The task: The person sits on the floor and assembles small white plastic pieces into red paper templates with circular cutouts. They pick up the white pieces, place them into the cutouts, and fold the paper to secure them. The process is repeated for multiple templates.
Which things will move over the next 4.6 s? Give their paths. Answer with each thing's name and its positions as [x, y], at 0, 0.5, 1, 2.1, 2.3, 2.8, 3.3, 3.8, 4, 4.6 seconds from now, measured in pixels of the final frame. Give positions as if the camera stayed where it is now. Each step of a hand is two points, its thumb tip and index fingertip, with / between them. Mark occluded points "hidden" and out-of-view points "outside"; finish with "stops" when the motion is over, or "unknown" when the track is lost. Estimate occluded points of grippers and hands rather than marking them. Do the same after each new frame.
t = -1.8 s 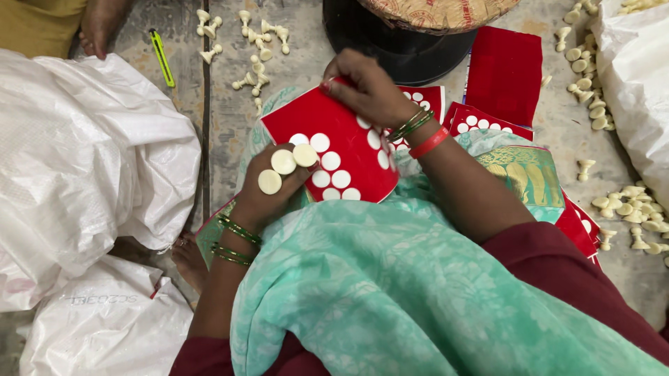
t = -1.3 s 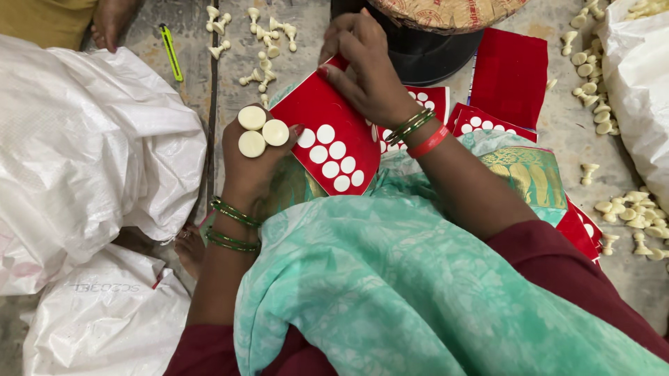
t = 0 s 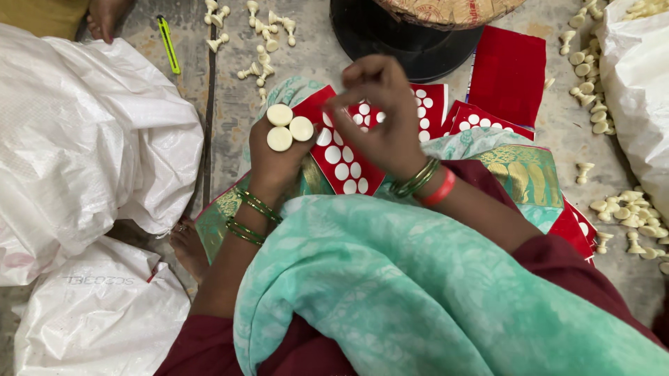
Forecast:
red felt sticker sheet with white circles: [337, 141] [329, 148] [329, 148] [333, 143] [333, 143] [342, 143] [338, 131] [364, 120] [376, 105] [367, 77]
bunch of three white chess pawns: [286, 127] [289, 128] [290, 127] [294, 128] [293, 129] [297, 136] [265, 135] [275, 102] [302, 118] [259, 123]
round red felt sticker: hidden [306, 128] [306, 127] [307, 128] [305, 131] [310, 139] [278, 139] [292, 109] [316, 127] [275, 125]
left hand: [319, 132]/[308, 121] [317, 131]/[307, 121] [317, 130]/[307, 121] [319, 131]/[310, 122] [316, 133]/[309, 121] [325, 136]/[305, 133] [310, 132]/[285, 137] [313, 112]/[306, 89] [323, 131]/[314, 106] [298, 123]/[283, 119]
right hand: [338, 110]/[342, 104] [312, 139]/[317, 136] [315, 138]/[319, 132] [315, 141]/[315, 137] [316, 146]/[309, 137] [309, 139]/[310, 133] [355, 69]/[347, 47] [340, 43]/[355, 44] [313, 50]/[330, 43] [314, 145]/[319, 88]

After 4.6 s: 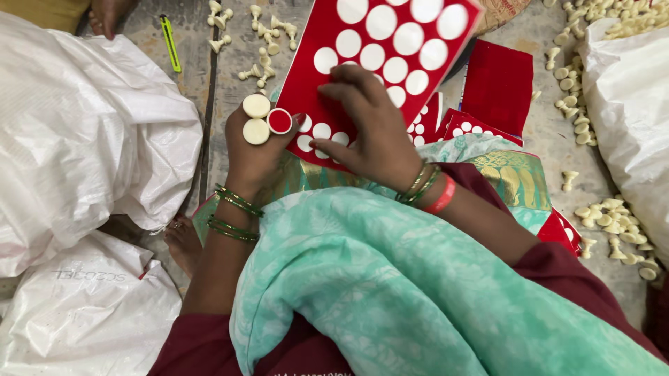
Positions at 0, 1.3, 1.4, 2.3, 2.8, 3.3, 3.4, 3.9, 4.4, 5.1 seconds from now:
red felt sticker sheet with white circles: [371, 78] [330, 116] [330, 118] [329, 130] [339, 143] [341, 160] [339, 160] [298, 116] [306, 118] [306, 102]
bunch of three white chess pawns: [263, 119] [298, 129] [299, 130] [305, 136] [303, 140] [306, 148] [304, 144] [226, 143] [241, 119] [254, 129]
round red felt sticker: [279, 121] [310, 133] [312, 134] [313, 141] [314, 144] [319, 151] [316, 148] [240, 143] [254, 121] [266, 131]
round red felt sticker: hidden hidden hidden [303, 121] [299, 128] [302, 137] [301, 132] [219, 131] [233, 106] [246, 116]
left hand: [302, 121]/[287, 116] [321, 135]/[309, 128] [321, 137]/[309, 128] [325, 136]/[313, 130] [323, 140]/[312, 130] [328, 148]/[318, 132] [327, 147]/[314, 137] [262, 144]/[246, 134] [279, 125]/[264, 112] [301, 133]/[282, 120]
right hand: [317, 142]/[325, 86] [334, 129]/[332, 128] [337, 123]/[335, 125] [310, 133]/[316, 126] [318, 137]/[305, 127] [298, 126]/[305, 125] [304, 112]/[312, 114] [310, 162]/[313, 124] [329, 129]/[345, 93] [336, 102]/[359, 51]

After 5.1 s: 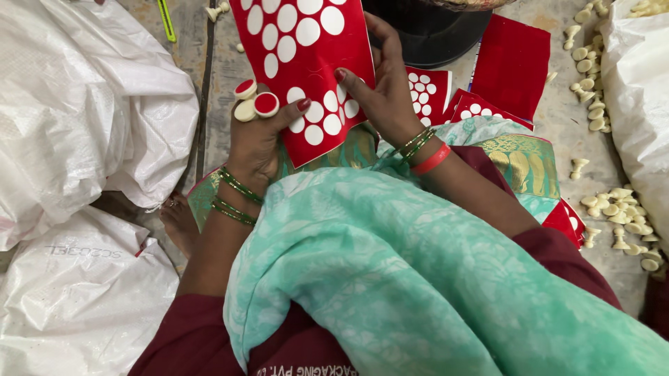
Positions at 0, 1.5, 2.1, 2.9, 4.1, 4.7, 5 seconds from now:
red felt sticker sheet with white circles: [308, 73] [295, 79] [306, 64] [300, 54] [337, 72] [320, 83] [332, 41]
bunch of three white chess pawns: [253, 101] [268, 110] [309, 108] [311, 110] [214, 87] hidden hidden
round red felt sticker: [266, 103] [288, 119] hidden hidden [232, 82] hidden hidden
round red felt sticker: [245, 87] [255, 91] [304, 90] [306, 93] [197, 72] hidden hidden
round red felt sticker: hidden hidden [312, 116] [304, 121] [210, 102] hidden hidden
left hand: [302, 107]/[283, 92] [314, 109]/[283, 118] [335, 108]/[322, 98] [331, 110]/[322, 94] [247, 91]/[228, 76] outside [313, 67]/[263, 27]
right hand: [340, 74]/[366, 18] [336, 101]/[327, 100] [318, 118]/[332, 123] [314, 134]/[311, 127] [361, 71]/[364, 57] [350, 77]/[365, 57] [375, 43]/[389, 27]

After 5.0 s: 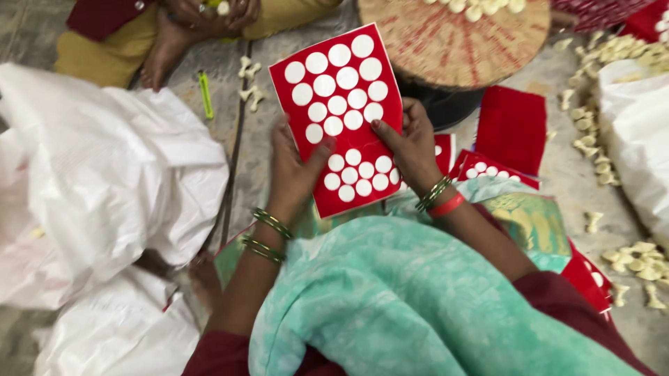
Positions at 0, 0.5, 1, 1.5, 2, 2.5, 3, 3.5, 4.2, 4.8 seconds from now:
red felt sticker sheet with white circles: [340, 120] [353, 143] [355, 136] [353, 138] [348, 131] [344, 138] [323, 168] [329, 160] [325, 160] [319, 167]
bunch of three white chess pawns: hidden hidden hidden [474, 31] [306, 151] [285, 164] [259, 185] [277, 188] [288, 193] [334, 134]
left hand: [323, 143]/[282, 112] [348, 163]/[352, 150] [348, 153]/[348, 133] [352, 150]/[344, 128] [316, 147]/[323, 125] [303, 154]/[316, 150] [287, 179]/[291, 181] [297, 198]/[286, 195] [297, 208]/[297, 194] [348, 142]/[345, 135]
right hand: [377, 120]/[390, 106] [458, 32]/[482, 21] outside [474, 23]/[474, 24] [316, 157]/[313, 148] [332, 175]/[328, 157] [352, 158]/[358, 138] [303, 226]/[291, 155] [308, 238]/[284, 174] [334, 205]/[334, 177]

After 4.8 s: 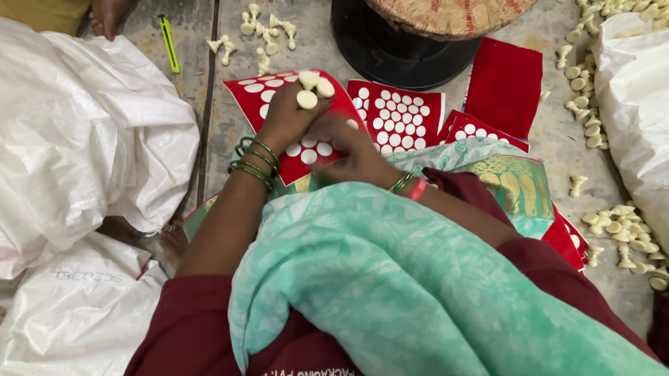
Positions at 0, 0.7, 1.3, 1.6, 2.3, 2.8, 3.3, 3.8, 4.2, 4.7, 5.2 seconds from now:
red felt sticker sheet with white circles: [298, 125] [305, 117] [308, 97] [272, 73] [282, 110] [286, 116] [290, 124] [294, 127] [296, 123] [305, 125] [303, 128]
bunch of three white chess pawns: [314, 89] [274, 81] [252, 66] [157, 39] [220, 97] [235, 103] [247, 108] [254, 115] [260, 116] [264, 109] [265, 110]
round red felt sticker: hidden hidden hidden hidden hidden hidden hidden hidden hidden [297, 106] [285, 116]
left hand: [329, 97]/[326, 90] [291, 91]/[275, 57] [301, 84]/[272, 69] [250, 41]/[211, 24] [290, 94]/[261, 86] [293, 96]/[261, 94] [299, 105]/[275, 96] [308, 115]/[282, 114] [312, 116]/[287, 115] [310, 113]/[286, 103] [314, 116]/[293, 95]
right hand: [314, 166]/[314, 136] [333, 81]/[310, 45] [286, 17]/outside outside [310, 104]/[296, 71] [317, 95]/[308, 69] [319, 104]/[309, 85] [331, 93]/[322, 85] [335, 87]/[327, 83] [323, 108]/[335, 115] [303, 120]/[316, 131]

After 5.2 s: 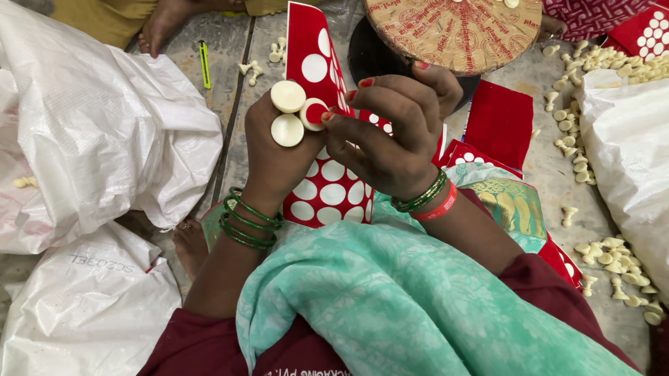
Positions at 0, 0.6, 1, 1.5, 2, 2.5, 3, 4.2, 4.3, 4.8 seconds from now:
red felt sticker sheet with white circles: [326, 131] [328, 132] [330, 132] [338, 133] [357, 123] [356, 124] [337, 120] [325, 145] [326, 145] [330, 149]
bunch of three white chess pawns: [296, 113] [297, 115] [297, 115] [305, 127] [303, 126] [286, 116] [268, 107] [280, 119] [280, 119] [290, 120]
round red felt sticker: [316, 114] [316, 110] [316, 114] [325, 129] [322, 132] [305, 121] [288, 108] [300, 122] [301, 121] [310, 124]
left hand: [336, 121]/[320, 103] [335, 121]/[316, 109] [334, 121]/[318, 104] [337, 131]/[310, 111] [348, 129]/[327, 121] [338, 121]/[325, 110] [317, 107]/[294, 97] [322, 117]/[305, 106] [322, 117]/[303, 106] [330, 118]/[307, 109]
right hand: [330, 119]/[340, 127] [334, 119]/[342, 121] [328, 124]/[329, 123] [323, 147]/[330, 125] [377, 52]/[381, 29] [371, 47]/[379, 36] [335, 115]/[346, 72] [331, 123]/[327, 102] [332, 121]/[330, 102] [355, 93]/[349, 93]

